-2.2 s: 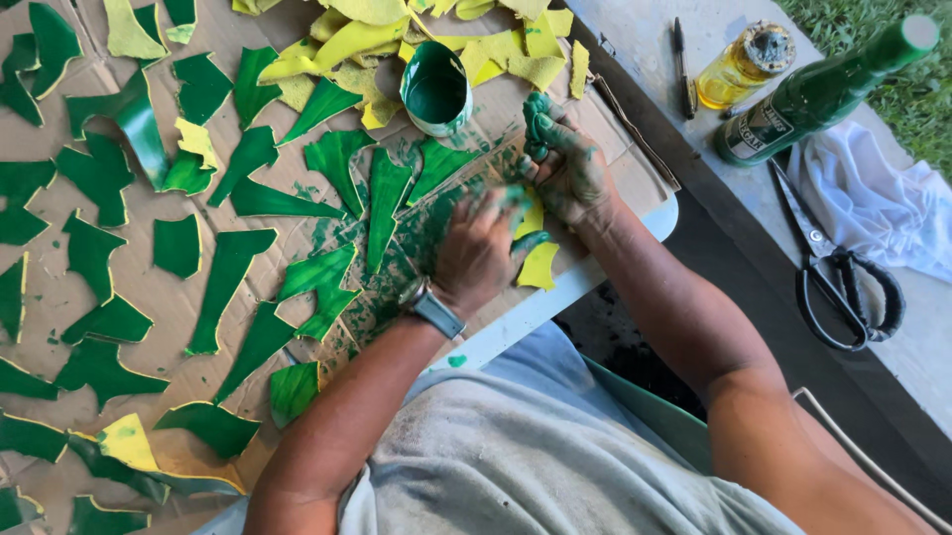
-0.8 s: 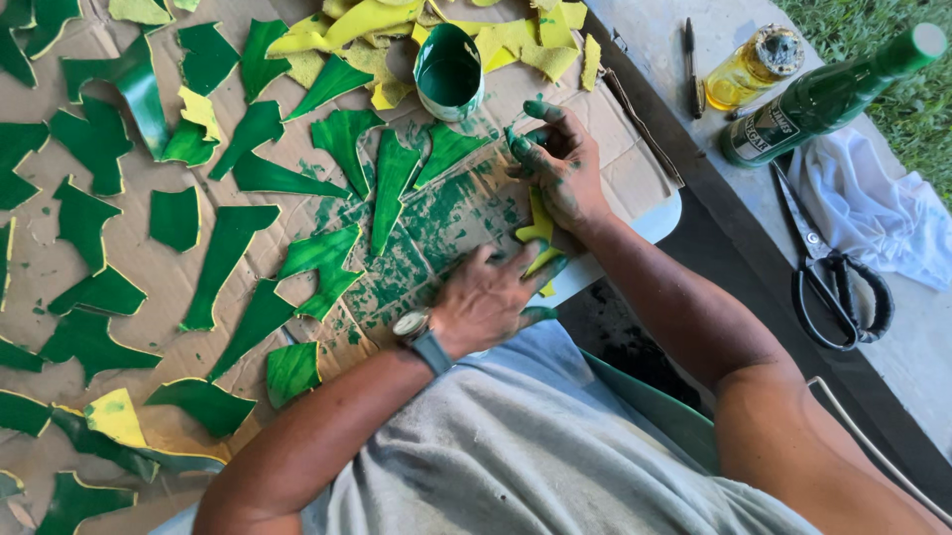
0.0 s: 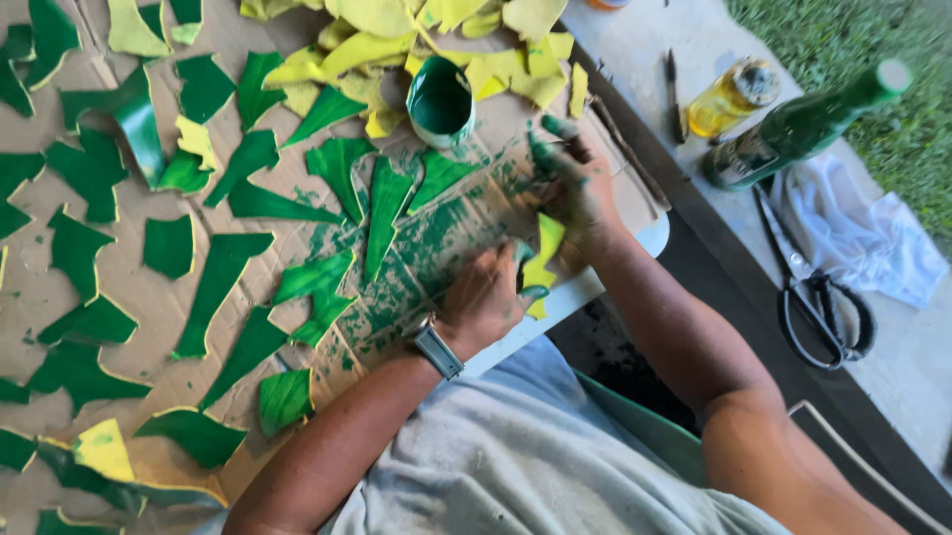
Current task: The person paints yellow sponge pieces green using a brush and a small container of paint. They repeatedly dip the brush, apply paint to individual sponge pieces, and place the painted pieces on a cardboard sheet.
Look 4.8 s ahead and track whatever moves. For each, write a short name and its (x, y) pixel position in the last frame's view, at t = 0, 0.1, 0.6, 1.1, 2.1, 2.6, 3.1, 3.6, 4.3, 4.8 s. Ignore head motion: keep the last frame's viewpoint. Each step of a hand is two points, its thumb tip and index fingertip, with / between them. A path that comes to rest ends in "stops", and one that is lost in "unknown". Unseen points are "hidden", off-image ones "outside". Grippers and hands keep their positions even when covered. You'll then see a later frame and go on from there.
notched yellow sponge cutout (green once coated): (541, 262) (561, 279) (564, 254) (530, 227) (519, 232) (509, 208) stops
small green paint-soaked dauber: (541, 149) (593, 118) (644, 110) (538, 143) (531, 148) (527, 191) (515, 175) (506, 209) (529, 213) (524, 173)
left hand: (537, 289)/(526, 245) (554, 293)/(553, 256) (542, 278)/(546, 248) (516, 249)/(515, 232) (491, 289)/(499, 267) (478, 262)/(492, 245) (478, 261)/(488, 247) (470, 259)/(481, 236) (472, 260)/(478, 232) (474, 262)/(481, 243)
right hand: (554, 142)/(556, 113) (598, 120)/(600, 93) (656, 108)/(669, 78) (543, 142)/(547, 117) (539, 144)/(540, 119) (544, 198)/(537, 187) (526, 185)/(521, 181) (513, 221)/(511, 212) (531, 242)/(518, 225) (528, 194)/(526, 181)

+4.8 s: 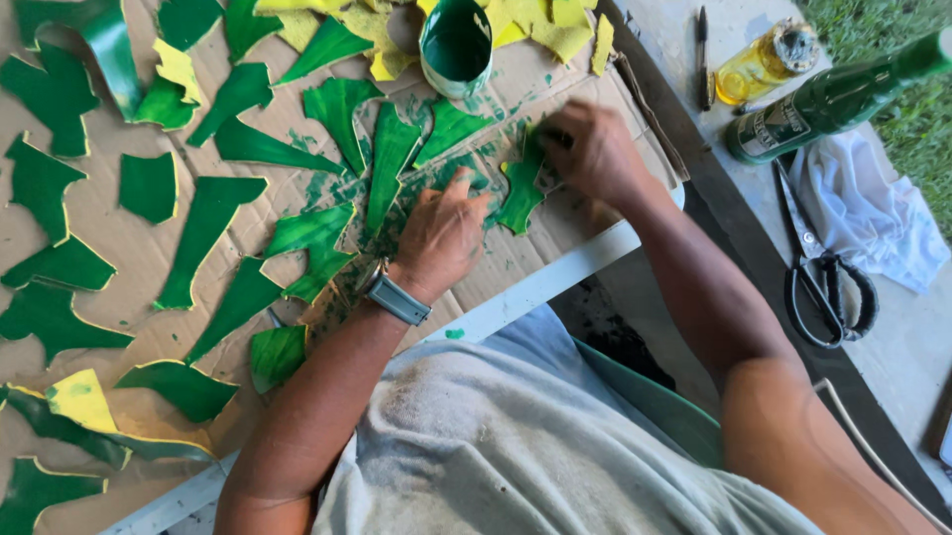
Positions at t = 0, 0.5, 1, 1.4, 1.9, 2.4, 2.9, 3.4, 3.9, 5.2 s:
small green paint-soaked dauber: (541, 140) (535, 158) (519, 210) (540, 187) (544, 174) (538, 157) (528, 128) (515, 163) (515, 209) (548, 132)
left hand: (479, 233)/(488, 213) (478, 230)/(485, 210) (475, 225)/(485, 198) (478, 227)/(486, 202) (477, 234)/(488, 210) (480, 236)/(486, 215) (478, 235)/(486, 213) (480, 232)/(487, 211) (460, 218)/(471, 168) (471, 229)/(486, 200)
right hand: (543, 163)/(542, 148) (531, 169)/(529, 157) (529, 210)/(533, 196) (544, 220)/(535, 209) (547, 186)/(538, 169) (540, 154)/(538, 143) (533, 140)/(531, 131) (523, 179)/(518, 168) (526, 222)/(523, 210) (556, 138)/(548, 126)

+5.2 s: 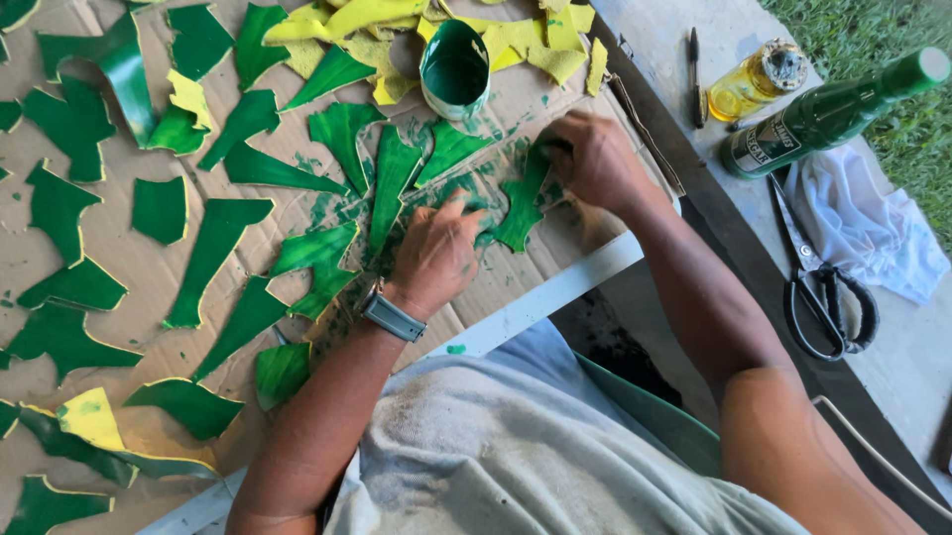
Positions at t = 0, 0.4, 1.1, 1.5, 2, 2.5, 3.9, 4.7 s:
small green paint-soaked dauber: (544, 149) (513, 192) (515, 224) (506, 237) (527, 197) (541, 175) (525, 215) (497, 194)
right hand: (551, 153)/(544, 142) (525, 198)/(520, 187) (524, 242)/(520, 229) (521, 249)/(513, 232) (536, 204)/(527, 190) (551, 173)/(546, 163) (534, 219)/(528, 210) (524, 182)/(522, 173)

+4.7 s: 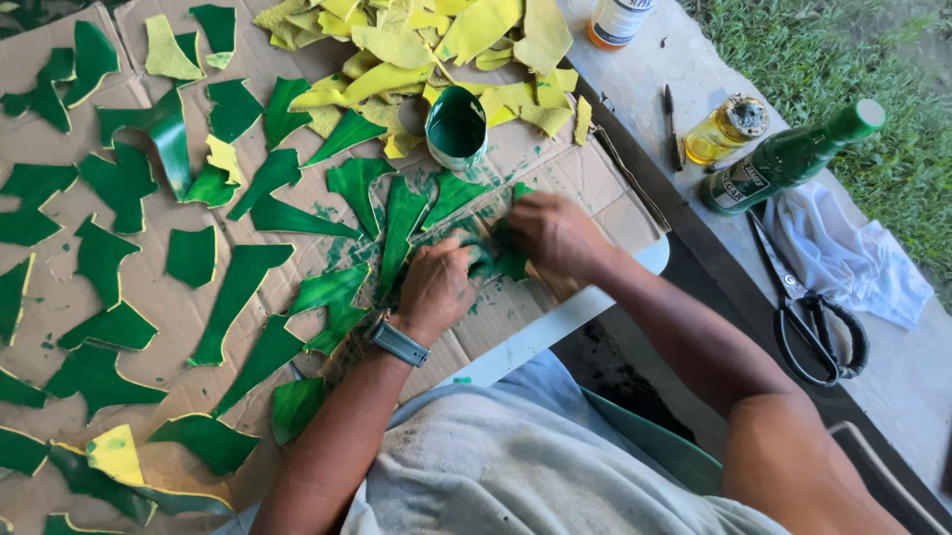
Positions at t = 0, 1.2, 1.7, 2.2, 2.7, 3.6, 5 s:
notched yellow sponge cutout (green once coated): (513, 238) (513, 228) (505, 224) (454, 255) (456, 267) stops
small green paint-soaked dauber: (503, 233) (519, 191) (561, 173) (554, 173) (539, 177) (538, 191) (530, 193)
left hand: (478, 277)/(478, 261) (480, 274)/(480, 262) (504, 274)/(494, 259) (452, 319)/(426, 290) (324, 385)/(311, 354) (442, 367)/(410, 314) (444, 365)/(414, 318)
right hand: (527, 222)/(525, 214) (531, 208)/(525, 198) (566, 176)/(567, 169) (561, 179)/(562, 175) (545, 181)/(545, 174) (552, 205)/(550, 185) (543, 209)/(546, 189)

